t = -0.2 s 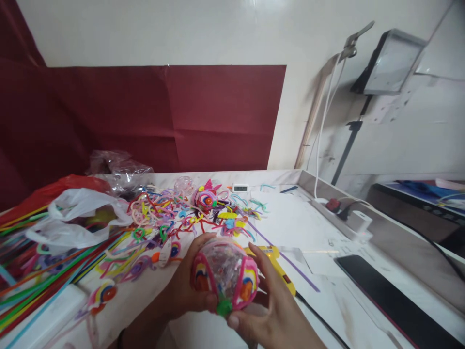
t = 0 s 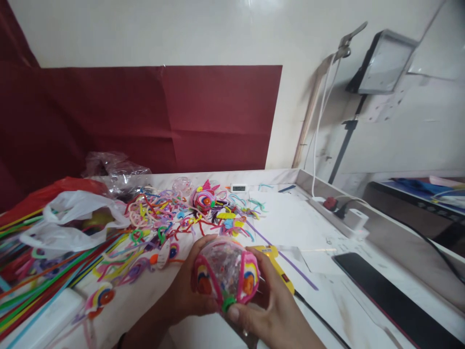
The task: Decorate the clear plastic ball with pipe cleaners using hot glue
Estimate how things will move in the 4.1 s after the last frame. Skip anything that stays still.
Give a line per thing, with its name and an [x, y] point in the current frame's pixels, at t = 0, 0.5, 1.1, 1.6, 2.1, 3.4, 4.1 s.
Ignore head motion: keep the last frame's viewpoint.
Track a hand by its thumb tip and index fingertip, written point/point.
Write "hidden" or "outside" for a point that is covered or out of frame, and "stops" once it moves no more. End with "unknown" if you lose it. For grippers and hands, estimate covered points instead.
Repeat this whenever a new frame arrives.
clear plastic ball decorated with pipe cleaners: [226, 274] [226, 281] [223, 288] [223, 289] [223, 288] [224, 272] [228, 275]
left hand: [212, 311]/[215, 239] [207, 246]/[219, 238] [214, 250]/[220, 246] [215, 254]/[220, 244] [215, 257]/[221, 245] [209, 244]/[217, 238] [216, 250]/[219, 239]
right hand: [228, 307]/[239, 252] [228, 314]/[238, 258] [226, 322]/[236, 261] [228, 325]/[240, 259] [229, 328]/[237, 258] [231, 288]/[234, 253] [226, 279]/[238, 251]

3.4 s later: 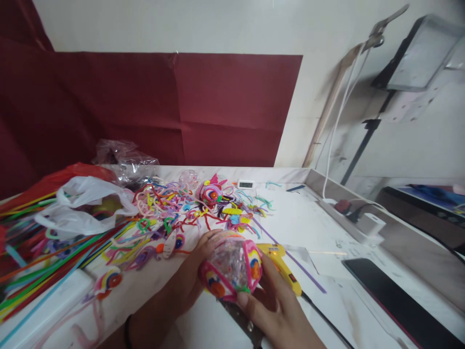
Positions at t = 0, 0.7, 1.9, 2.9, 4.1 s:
clear plastic ball decorated with pipe cleaners: [232, 267] [236, 269] [237, 267] [234, 257] [222, 246]
left hand: [217, 238]/[225, 232] [224, 244]/[226, 233] unknown
right hand: [241, 283]/[242, 248] [235, 273]/[246, 246] [239, 268]/[250, 241] [232, 263]/[247, 237] [247, 271]/[249, 229]

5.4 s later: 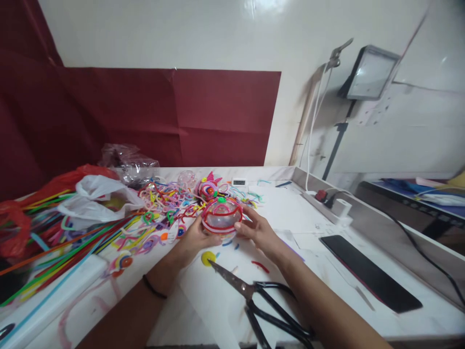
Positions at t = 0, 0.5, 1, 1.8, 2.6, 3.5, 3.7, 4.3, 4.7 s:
clear plastic ball decorated with pipe cleaners: [222, 217] [222, 217] [218, 218] [214, 219] [218, 222] [217, 227] [219, 228] stops
left hand: [225, 238]/[219, 212] [226, 237]/[222, 213] [211, 225]/[201, 203] [212, 230]/[201, 203] [228, 238]/[202, 201] [203, 213]/[205, 209] [207, 216]/[205, 211] [211, 218]/[212, 210] [211, 218]/[208, 208]
right hand: [234, 223]/[233, 205] [233, 224]/[232, 206] [229, 232]/[232, 203] [228, 235]/[229, 208] [226, 233]/[233, 205] [227, 235]/[226, 220] [224, 240]/[226, 221] [223, 245]/[227, 221] [223, 245]/[227, 220]

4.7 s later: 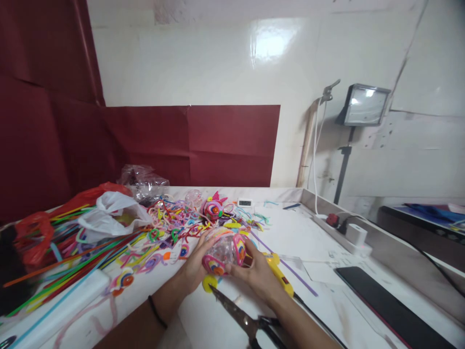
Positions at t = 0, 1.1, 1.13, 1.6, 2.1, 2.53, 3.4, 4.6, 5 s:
clear plastic ball decorated with pipe cleaners: [224, 252] [228, 249] [228, 249] [229, 250] [227, 251] [206, 230] [219, 243] [232, 240] [231, 238]
left hand: [214, 238]/[213, 227] [221, 252]/[217, 229] [222, 257]/[218, 229] [232, 276]/[220, 229] [224, 276]/[217, 230] [194, 224]/[202, 220] [203, 230]/[225, 238] [232, 264]/[225, 228] [228, 261]/[220, 225]
right hand: [225, 266]/[231, 241] [229, 259]/[239, 235] stops

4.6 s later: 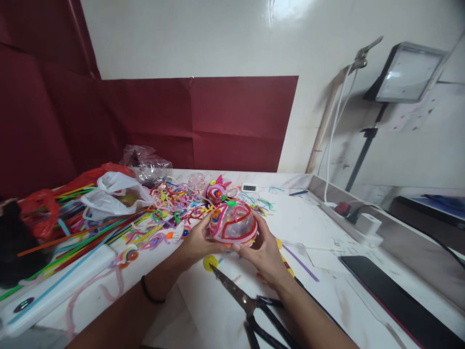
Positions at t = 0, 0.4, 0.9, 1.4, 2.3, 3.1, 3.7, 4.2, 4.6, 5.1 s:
clear plastic ball decorated with pipe cleaners: [233, 224] [232, 222] [233, 225] [223, 228] [221, 231] [224, 229] [223, 224] stops
left hand: [232, 248]/[227, 212] [229, 245]/[222, 208] [217, 220]/[226, 212] [218, 221]/[223, 217] [219, 225]/[213, 211] [215, 220]/[214, 217] [223, 232]/[214, 210] [225, 238]/[211, 209] [227, 243]/[211, 206] [231, 248]/[211, 206]
right hand: [231, 246]/[245, 210] [230, 244]/[246, 211] [225, 246]/[247, 210] [227, 249]/[237, 215] [239, 228]/[236, 228] [236, 233]/[236, 226] [232, 237]/[233, 222] [230, 240]/[232, 225] [228, 242]/[232, 223] [224, 246]/[234, 215]

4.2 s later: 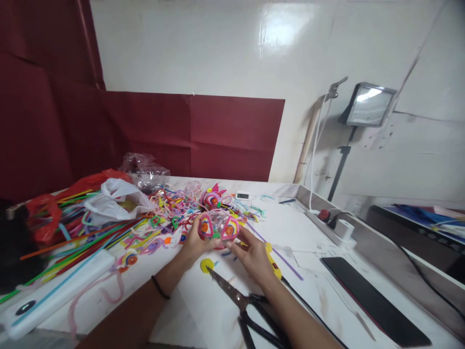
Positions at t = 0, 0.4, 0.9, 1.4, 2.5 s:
clear plastic ball decorated with pipe cleaners: [219, 229] [217, 228] [220, 229] [222, 234] [226, 235]
left hand: [222, 240]/[209, 215] [224, 244]/[209, 211] [227, 249]/[209, 212] [207, 217]/[209, 212] [221, 218]/[225, 212]
right hand: [226, 242]/[229, 229] [225, 244]/[228, 227] [221, 248]/[230, 220] [220, 254]/[238, 216] [224, 249]/[238, 218]

